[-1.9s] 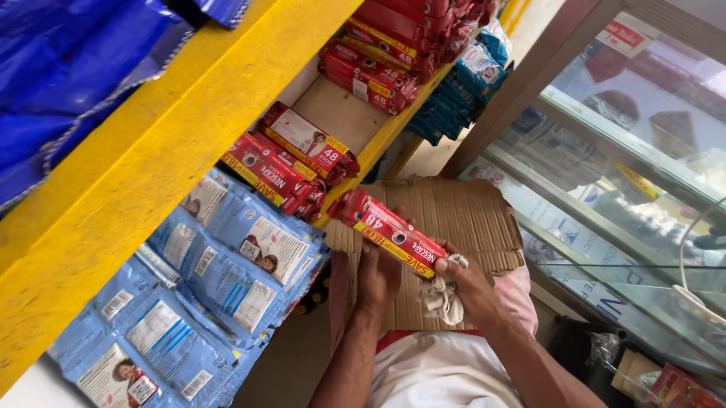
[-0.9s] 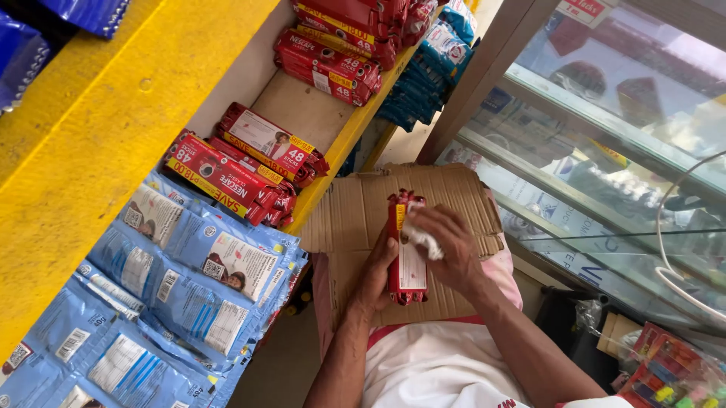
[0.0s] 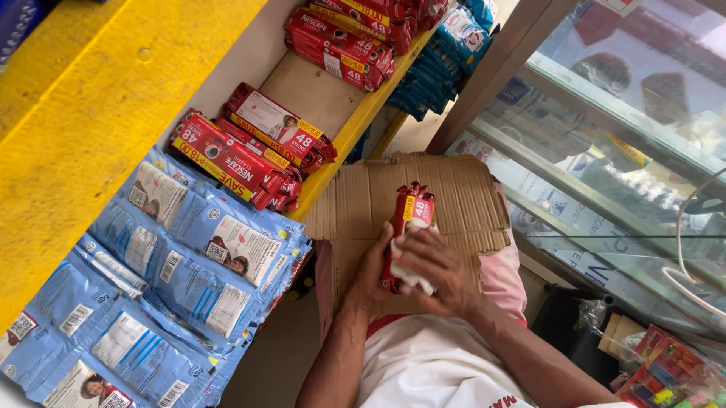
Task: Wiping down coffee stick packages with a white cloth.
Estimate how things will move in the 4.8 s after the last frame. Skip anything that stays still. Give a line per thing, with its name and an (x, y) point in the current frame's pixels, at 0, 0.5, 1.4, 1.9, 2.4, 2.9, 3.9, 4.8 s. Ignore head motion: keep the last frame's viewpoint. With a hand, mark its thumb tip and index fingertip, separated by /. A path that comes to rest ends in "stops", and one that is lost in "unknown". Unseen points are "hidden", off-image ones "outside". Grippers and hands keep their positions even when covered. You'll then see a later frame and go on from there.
white cloth: (411, 266) (411, 250) (401, 260) (403, 251) (420, 227) (417, 231) (451, 220) (419, 231)
right hand: (402, 287)/(396, 253) (405, 267)/(417, 221) (398, 279)/(390, 255) (402, 265)/(393, 247) (413, 238)/(411, 217) (410, 240)/(407, 223) (452, 224)/(453, 200) (410, 234)/(409, 218)

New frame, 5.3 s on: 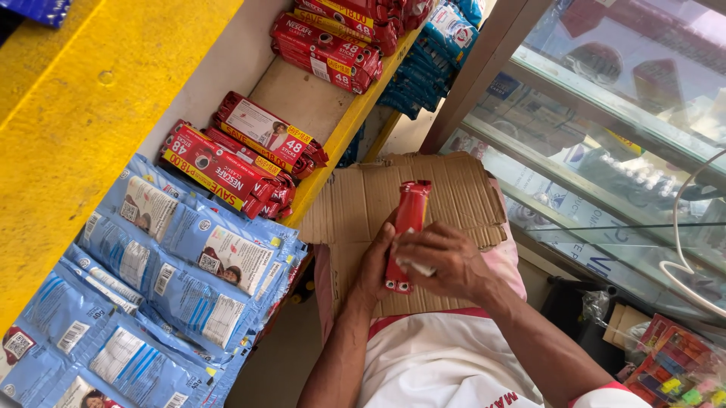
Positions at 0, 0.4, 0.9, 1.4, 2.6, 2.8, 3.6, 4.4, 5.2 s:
white cloth: (415, 262) (421, 230) (421, 239) (407, 269) (424, 230) (415, 269) (416, 280) (418, 273) (405, 278)
left hand: (385, 226)/(409, 214) (390, 225)/(413, 212) (381, 223)/(409, 211) (368, 223)/(414, 228) (388, 232)/(412, 226) (378, 225)/(413, 224) (375, 226)/(404, 228) (380, 226)/(406, 224) (377, 226)/(414, 227)
right hand: (403, 266)/(397, 255) (408, 235)/(405, 222) (409, 243)/(406, 230) (396, 277)/(388, 263) (411, 232)/(412, 213) (400, 276)/(398, 254) (402, 288)/(399, 266) (404, 277)/(402, 257) (402, 286)/(391, 265)

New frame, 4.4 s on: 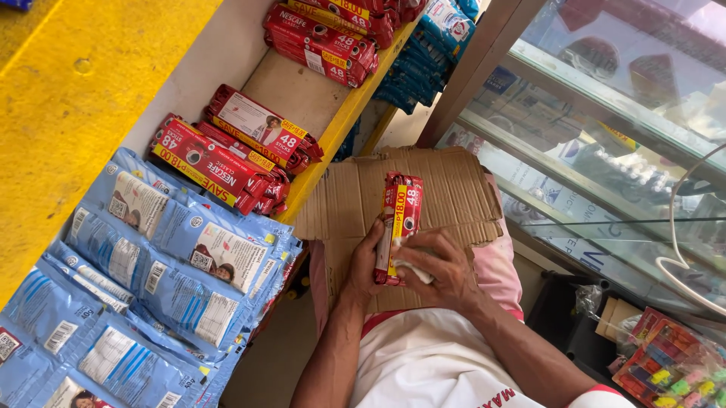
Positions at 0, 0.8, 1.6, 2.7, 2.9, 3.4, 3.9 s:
white cloth: (413, 267) (400, 273) (411, 244) (423, 226) (415, 238) (437, 215) (417, 238)
right hand: (399, 272)/(397, 252) (397, 281)/(386, 260) (403, 258)/(402, 237) (415, 230)/(417, 208) (406, 254)/(402, 237) (426, 221)/(430, 201) (407, 249)/(405, 230)

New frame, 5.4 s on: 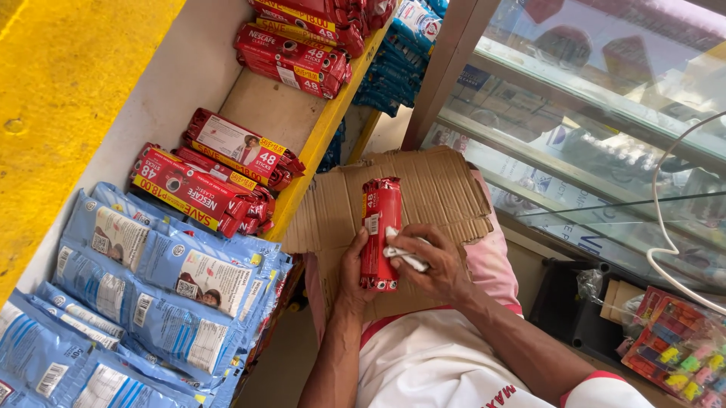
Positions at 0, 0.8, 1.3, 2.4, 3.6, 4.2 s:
red Nescafe coffee stick pack: (381, 233) (396, 237) (395, 235) (397, 238) (403, 230) (404, 231)
white cloth: (405, 250) (393, 231) (402, 256) (410, 236) (422, 248) (417, 243)
left hand: (362, 230)/(387, 225) (364, 229)/(396, 223) (381, 247)/(383, 213) (427, 258)/(405, 225) (433, 266)/(418, 243) (432, 257)/(425, 235)
right hand: (395, 263)/(393, 239) (384, 254)/(386, 215) (431, 206)/(408, 196) (421, 215)/(385, 226) (426, 221)/(401, 226) (428, 221)/(401, 226)

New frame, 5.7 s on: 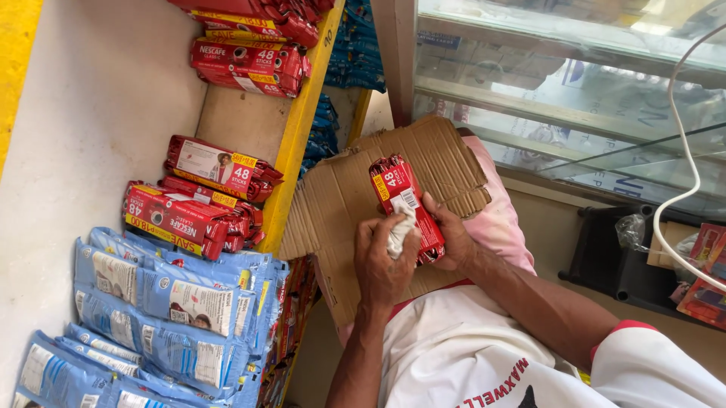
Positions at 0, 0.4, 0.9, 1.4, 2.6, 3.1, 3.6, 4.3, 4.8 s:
white cloth: (399, 231) (386, 209) (386, 228) (393, 232) (380, 211) (397, 232) (399, 236) (371, 205) (393, 251)
left hand: (417, 233)/(402, 216) (402, 212)/(386, 198) (397, 218)/(384, 205) (410, 228)/(392, 222) (395, 205)/(376, 196) (413, 227)/(398, 216) (414, 233)/(399, 223) (385, 200)/(374, 192) (408, 248)/(396, 237)

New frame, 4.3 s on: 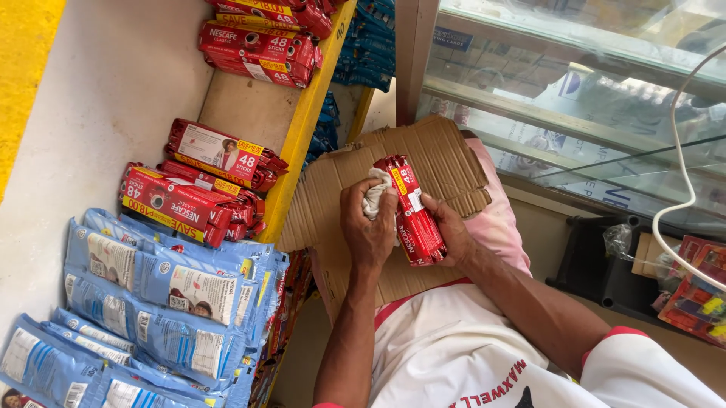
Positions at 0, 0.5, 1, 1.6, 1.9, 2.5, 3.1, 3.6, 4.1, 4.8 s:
red Nescafe coffee stick pack: (410, 211) (409, 206) (406, 213) (406, 211) (408, 209) (406, 213) (405, 212) (405, 211) (407, 211) (397, 225)
white cloth: (377, 196) (397, 243) (376, 219) (379, 228) (383, 227) (379, 228) (380, 233) (383, 242) (380, 223) (367, 210)
left hand: (392, 192)/(380, 183) (412, 241)/(400, 229) (391, 213)/(382, 205) (392, 222)/(384, 213) (396, 223)/(388, 214) (391, 223)/(383, 215) (392, 228)/(383, 220) (395, 237)/(387, 227) (394, 220)/(384, 211) (384, 211)/(367, 196)
right hand: (427, 195)/(406, 205) (428, 192)/(399, 205) (425, 200)/(399, 196) (426, 200)/(399, 195) (429, 197)/(399, 199) (425, 201)/(398, 200) (425, 199)/(398, 204) (424, 199)/(397, 205) (426, 198)/(393, 202) (414, 207)/(388, 206)

